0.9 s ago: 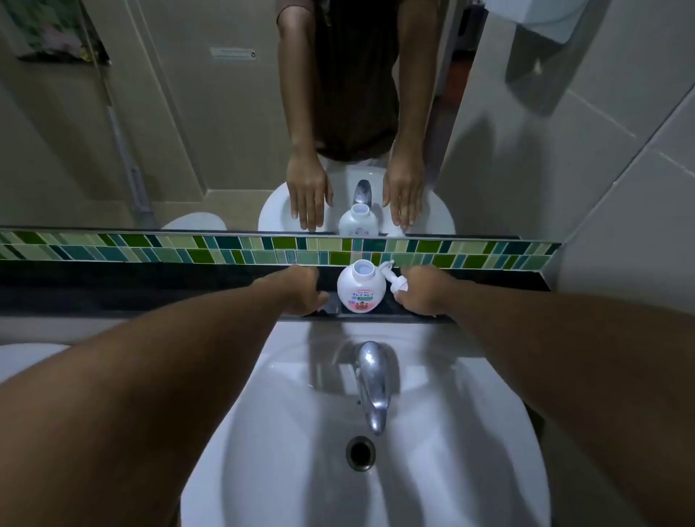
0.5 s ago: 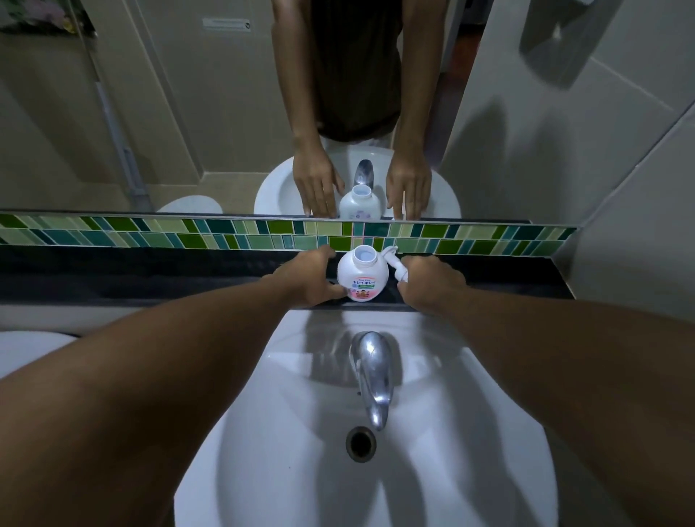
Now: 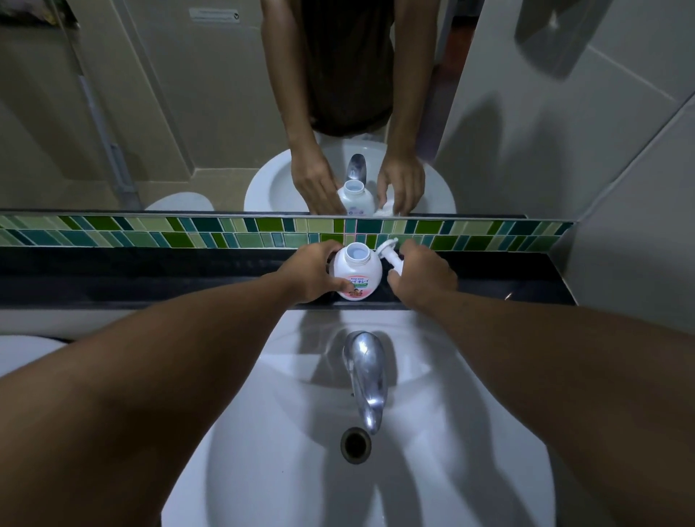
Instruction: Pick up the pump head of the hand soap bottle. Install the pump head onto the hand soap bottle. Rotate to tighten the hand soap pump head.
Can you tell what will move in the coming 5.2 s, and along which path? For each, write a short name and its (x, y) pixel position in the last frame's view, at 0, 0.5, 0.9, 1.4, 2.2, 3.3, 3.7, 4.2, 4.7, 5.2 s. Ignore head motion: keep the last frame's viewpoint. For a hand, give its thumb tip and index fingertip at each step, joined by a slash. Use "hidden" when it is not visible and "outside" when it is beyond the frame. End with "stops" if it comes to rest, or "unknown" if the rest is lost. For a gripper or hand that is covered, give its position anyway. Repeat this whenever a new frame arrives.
white soap pump head: (394, 259) (388, 165) (366, 205) (361, 228) (359, 241) stops
right hand: (393, 268)/(405, 255) (378, 182)/(388, 183) (354, 223)/(366, 217) (349, 250)/(361, 237) (348, 262)/(360, 250) (351, 264)/(362, 248) (350, 263)/(362, 245) (344, 258)/(377, 252) (345, 267)/(377, 236) (343, 260)/(364, 246)

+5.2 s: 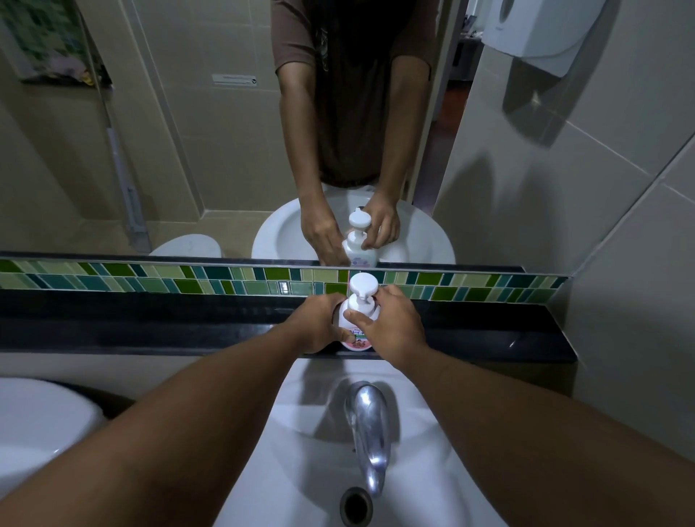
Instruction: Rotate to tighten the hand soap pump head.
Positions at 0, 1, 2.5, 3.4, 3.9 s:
right hand: (347, 312)/(367, 297) (343, 298)/(369, 291) (350, 287)/(358, 274) (353, 288)/(360, 268) (355, 298)/(369, 256)

